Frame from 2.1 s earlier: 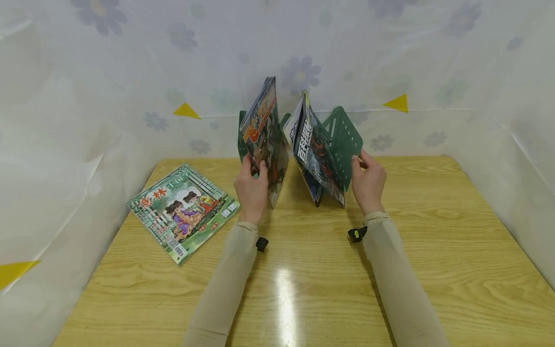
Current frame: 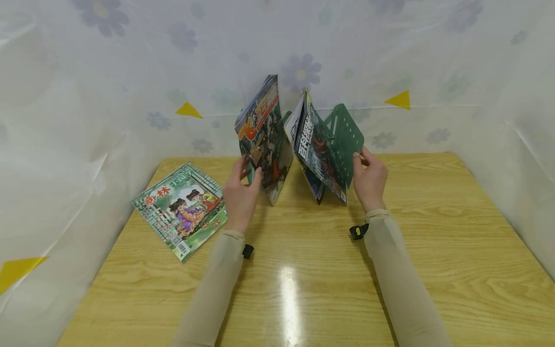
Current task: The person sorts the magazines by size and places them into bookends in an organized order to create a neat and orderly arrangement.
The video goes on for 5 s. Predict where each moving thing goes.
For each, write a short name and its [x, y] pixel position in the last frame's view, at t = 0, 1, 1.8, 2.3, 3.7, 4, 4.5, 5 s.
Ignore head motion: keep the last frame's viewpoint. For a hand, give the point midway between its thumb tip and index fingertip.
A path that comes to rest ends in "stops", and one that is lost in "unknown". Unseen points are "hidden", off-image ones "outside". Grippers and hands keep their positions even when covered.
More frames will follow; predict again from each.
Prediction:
left hand: [256, 161] [216, 174] [193, 190] [180, 202] [174, 216] [169, 212] [164, 210] [175, 213]

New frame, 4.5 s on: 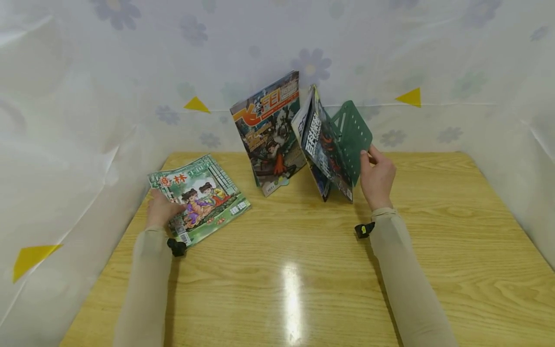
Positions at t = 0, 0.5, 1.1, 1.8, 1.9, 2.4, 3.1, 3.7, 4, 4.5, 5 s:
green magazine with two cartoon girls on the cover: [198, 200] [200, 200] [200, 207] [198, 206] [198, 205] [193, 198] [183, 191] [181, 189] [183, 190] [189, 197] [204, 198]
left hand: [171, 199] [181, 202] [177, 207] [176, 206] [175, 205] [170, 201] [166, 201] [172, 212] [177, 219] [184, 231] [196, 235]

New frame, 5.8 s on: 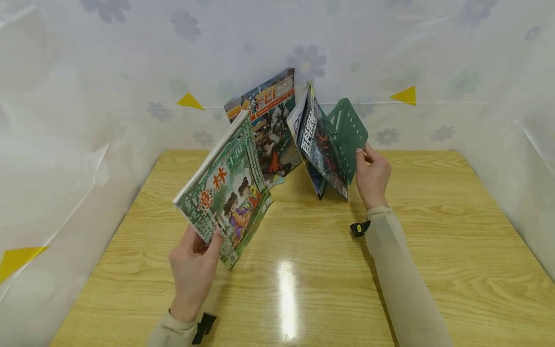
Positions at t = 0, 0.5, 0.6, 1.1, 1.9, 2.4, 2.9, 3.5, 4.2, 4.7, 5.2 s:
green magazine with two cartoon girls on the cover: [226, 190] [240, 181] [241, 179] [252, 169] [266, 157] [269, 151] [274, 145] [277, 139] [281, 131] [284, 128] [283, 127]
left hand: [219, 222] [232, 211] [233, 209] [242, 196] [258, 181] [261, 174] [267, 164] [268, 154] [275, 149] [281, 150] [282, 146]

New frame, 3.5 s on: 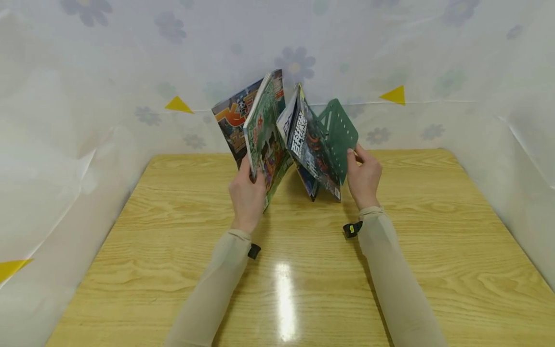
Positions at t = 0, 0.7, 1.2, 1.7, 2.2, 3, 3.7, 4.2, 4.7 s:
green magazine with two cartoon girls on the cover: [267, 142] [271, 133] [274, 131] [273, 129] [274, 128] [271, 129] [268, 131] stops
left hand: [258, 157] [265, 152] [272, 152] [272, 148] [273, 146] [269, 150] [258, 146] stops

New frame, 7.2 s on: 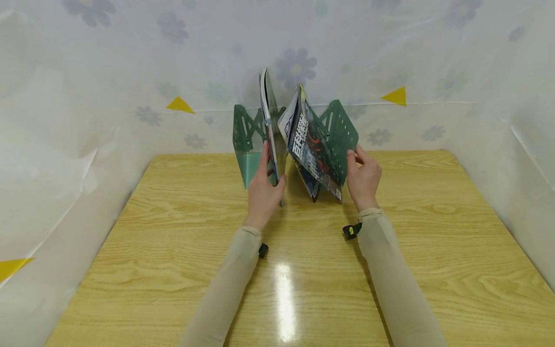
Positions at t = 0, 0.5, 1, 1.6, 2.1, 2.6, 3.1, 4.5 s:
green magazine with two cartoon girls on the cover: [273, 134] [270, 135] [266, 136] [264, 136] [263, 137] [262, 140] [264, 141] [266, 140]
left hand: [278, 159] [273, 163] [268, 165] [266, 165] [264, 166] [262, 167] [267, 168] [267, 165]

